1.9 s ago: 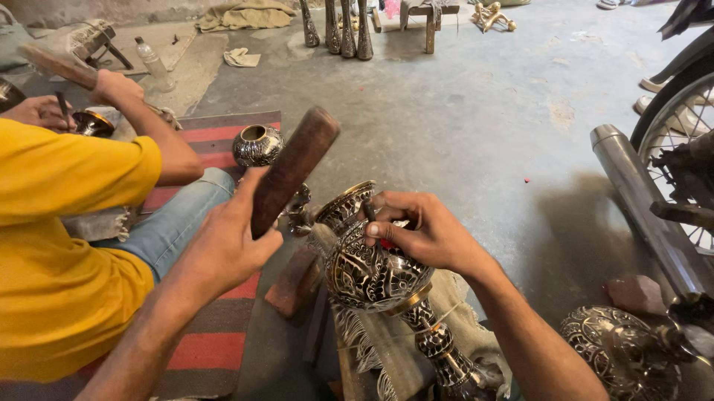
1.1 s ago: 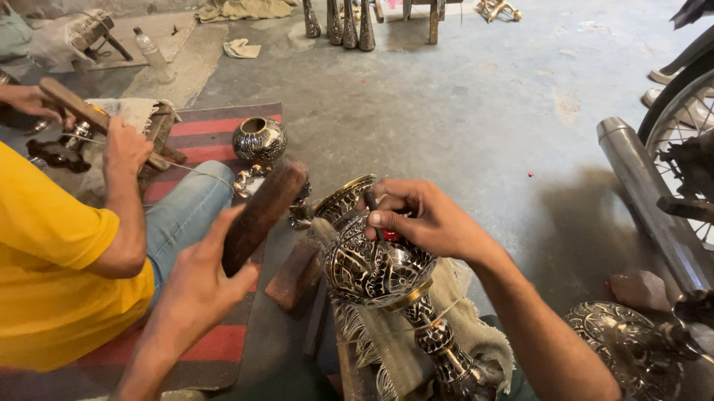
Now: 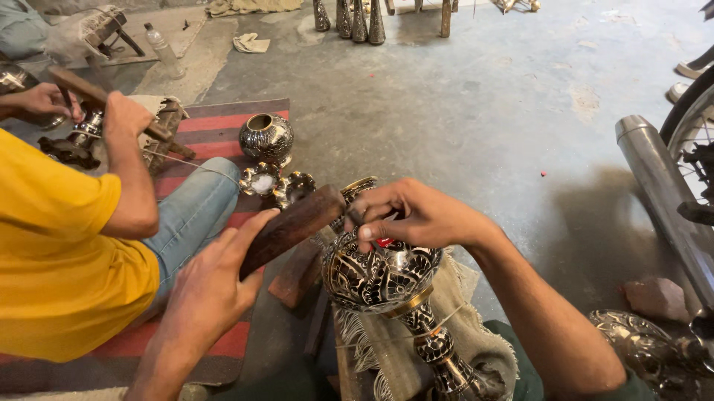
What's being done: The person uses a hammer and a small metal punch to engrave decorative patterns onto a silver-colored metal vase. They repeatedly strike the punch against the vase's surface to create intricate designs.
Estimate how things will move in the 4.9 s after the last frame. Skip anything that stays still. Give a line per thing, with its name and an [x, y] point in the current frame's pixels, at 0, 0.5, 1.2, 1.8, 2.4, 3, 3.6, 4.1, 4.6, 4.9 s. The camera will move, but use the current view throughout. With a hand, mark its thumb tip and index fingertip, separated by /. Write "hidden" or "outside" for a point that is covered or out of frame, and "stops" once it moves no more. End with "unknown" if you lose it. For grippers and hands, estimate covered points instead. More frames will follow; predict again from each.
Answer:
dark wooden mallet stick: [281, 235] [267, 205] [280, 200] [280, 198] [285, 206] [286, 208] [272, 336] [342, 386] stops
small metal punch: [359, 223] [365, 215] [363, 215] [361, 211] [360, 212] [358, 210] [402, 196] [441, 181] [495, 317] [499, 337]
left hand: [261, 273]/[267, 210] [258, 261]/[253, 189] [267, 245]/[262, 183] [260, 244]/[260, 184] [266, 243]/[272, 182] [264, 244]/[277, 180] [276, 363]/[259, 307] [325, 393]/[318, 351] [335, 185]/[334, 174] [329, 194]/[333, 184]
right hand: [359, 238]/[348, 234] [362, 227]/[359, 220] [361, 227]/[353, 214] [361, 225]/[353, 217] [359, 226]/[350, 220] [357, 228]/[347, 221] [396, 202]/[402, 208] [431, 193]/[442, 189] [483, 308]/[483, 333] [483, 322]/[482, 348]

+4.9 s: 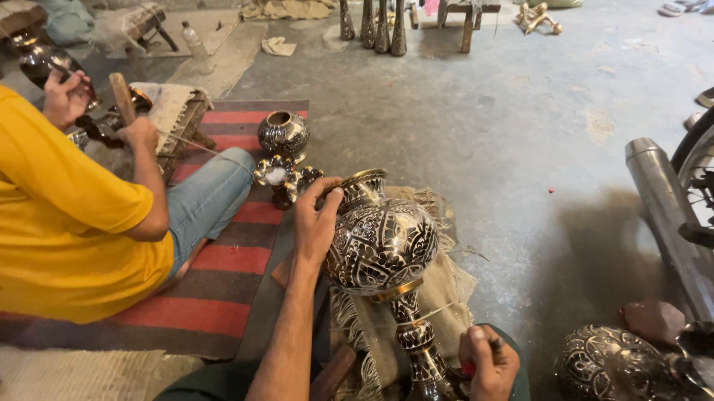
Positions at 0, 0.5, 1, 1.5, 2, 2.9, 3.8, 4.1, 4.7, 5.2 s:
dark wooden mallet stick: [334, 372] [334, 372] [342, 382] [290, 333] [279, 265] [260, 249] [273, 223] [280, 215] [281, 215] [270, 208]
small metal punch: [494, 346] [469, 305] [428, 225] [368, 215] [365, 218] [361, 219] [360, 222] [361, 219] stops
left hand: [339, 191]/[344, 182] [324, 209]/[323, 191] [323, 367]/[324, 347] [312, 372]/[291, 322] [291, 312]/[267, 249] [276, 295]/[250, 229] [277, 267]/[270, 198] [273, 264]/[272, 200] [280, 258]/[273, 200] [283, 255]/[268, 201]
right hand: [479, 330]/[476, 356] [466, 314]/[455, 308] [433, 231]/[419, 215] [364, 232]/[357, 209] [356, 240]/[356, 217] [360, 237]/[357, 212] [358, 238]/[355, 213] [360, 236]/[359, 213] [362, 233]/[357, 211] [356, 232]/[350, 210]

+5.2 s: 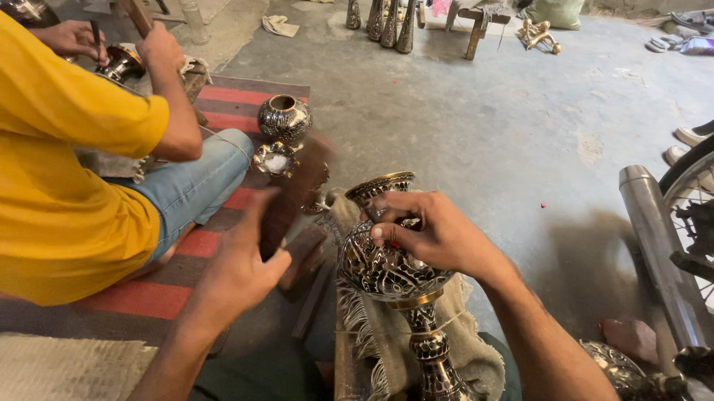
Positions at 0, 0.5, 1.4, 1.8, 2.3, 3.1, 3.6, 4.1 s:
dark wooden mallet stick: [289, 200] [301, 212] [299, 253] [300, 252] [271, 244] [309, 236] [297, 225] [298, 225]
small metal punch: [374, 216] [372, 216] [380, 225] [371, 231] [381, 216] [380, 230] [379, 222] [378, 224]
left hand: [285, 249]/[274, 191] [276, 247]/[284, 193] [294, 303]/[280, 231] [275, 299]/[275, 226] [267, 299]/[247, 229] [275, 275]/[285, 206] [280, 262]/[272, 197] [285, 271]/[275, 203]
right hand: [369, 232]/[362, 208] [375, 235]/[370, 208] [383, 244]/[372, 223] [374, 254]/[363, 242] [382, 234]/[376, 224] [381, 244]/[370, 226] stops

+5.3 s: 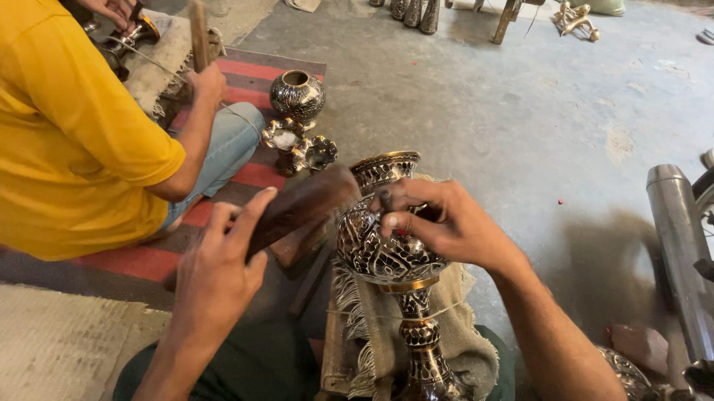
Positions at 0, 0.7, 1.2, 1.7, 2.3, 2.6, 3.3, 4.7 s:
dark wooden mallet stick: [290, 214] [278, 244] [278, 243] [239, 247] [277, 248] [276, 233] [305, 229] [295, 216]
small metal punch: [386, 205] [383, 224] [372, 224] [362, 232] [377, 214] [377, 217] hidden [378, 214]
left hand: [262, 259]/[267, 194] [279, 296]/[252, 226] [282, 283]/[253, 213] [264, 278]/[223, 217] [274, 296]/[251, 223] [262, 282]/[246, 205] [262, 256]/[280, 196] [277, 255]/[267, 184]
right hand: [387, 223]/[381, 225] [387, 244]/[377, 229] [378, 245]/[363, 222] [372, 254]/[358, 239] [379, 235]/[369, 204] [380, 238]/[372, 209] [381, 235]/[373, 219] [382, 232]/[369, 208]

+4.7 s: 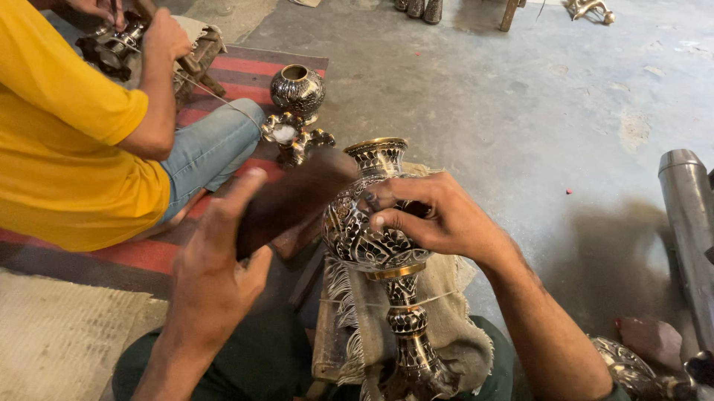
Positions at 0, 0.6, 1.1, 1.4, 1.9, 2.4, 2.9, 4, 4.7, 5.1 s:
dark wooden mallet stick: [286, 206] [265, 209] [295, 198] [293, 192] [287, 208] [309, 181] [315, 178] [307, 191] [278, 199] [280, 203]
small metal punch: [371, 204] [396, 205] [392, 211] [383, 213] [402, 200] [396, 209] [396, 207] [392, 209] stops
left hand: [270, 245]/[255, 175] [256, 260]/[240, 183] [271, 251]/[266, 165] [266, 244]/[262, 160] [258, 257]/[263, 174] [271, 235]/[281, 139] [271, 226]/[285, 140] [267, 219]/[289, 156] [252, 213]/[281, 156] [249, 218]/[293, 162]
right hand: [375, 222]/[363, 198] [391, 220]/[382, 209] [388, 222]/[382, 197] [385, 229]/[372, 207] [395, 215]/[387, 200] [387, 224]/[385, 198] [388, 221]/[386, 199] [386, 221]/[381, 211] [385, 222]/[381, 208] [382, 222]/[378, 220]

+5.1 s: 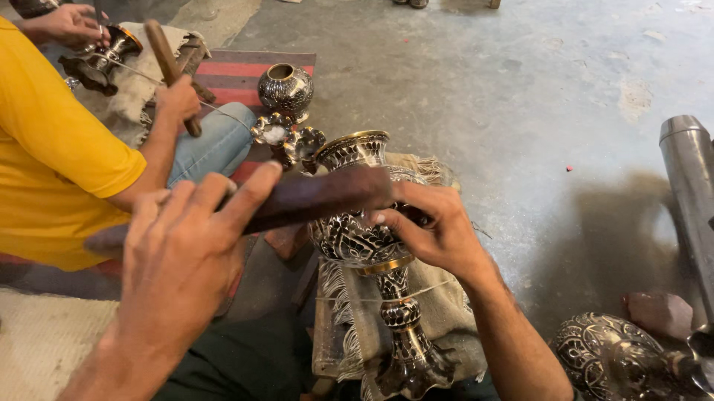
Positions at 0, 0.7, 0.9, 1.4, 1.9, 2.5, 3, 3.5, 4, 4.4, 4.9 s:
dark wooden mallet stick: [266, 206] [287, 226] [293, 215] [274, 221] [283, 212] [267, 216] [300, 195] [268, 215] [257, 208] [263, 211] [294, 226]
small metal punch: [385, 205] [392, 211] [388, 217] [388, 214] [387, 211] hidden hidden hidden hidden hidden [399, 222]
left hand: [237, 223]/[273, 164] [257, 279]/[255, 196] [256, 267]/[256, 174] [237, 263]/[247, 183] [240, 260]/[256, 167] [232, 229]/[286, 158] [263, 236]/[269, 153] [235, 237]/[276, 169] [221, 217]/[267, 161] [223, 225]/[268, 162] [243, 274]/[263, 189]
right hand: [375, 215]/[371, 214] [383, 223]/[380, 207] [379, 229]/[378, 208] [373, 231]/[364, 222] [377, 222]/[375, 200] [377, 220]/[373, 214] [378, 219]/[382, 214] [380, 219]/[375, 211] [378, 219]/[374, 207] [377, 222]/[372, 206] [384, 227]/[381, 214]

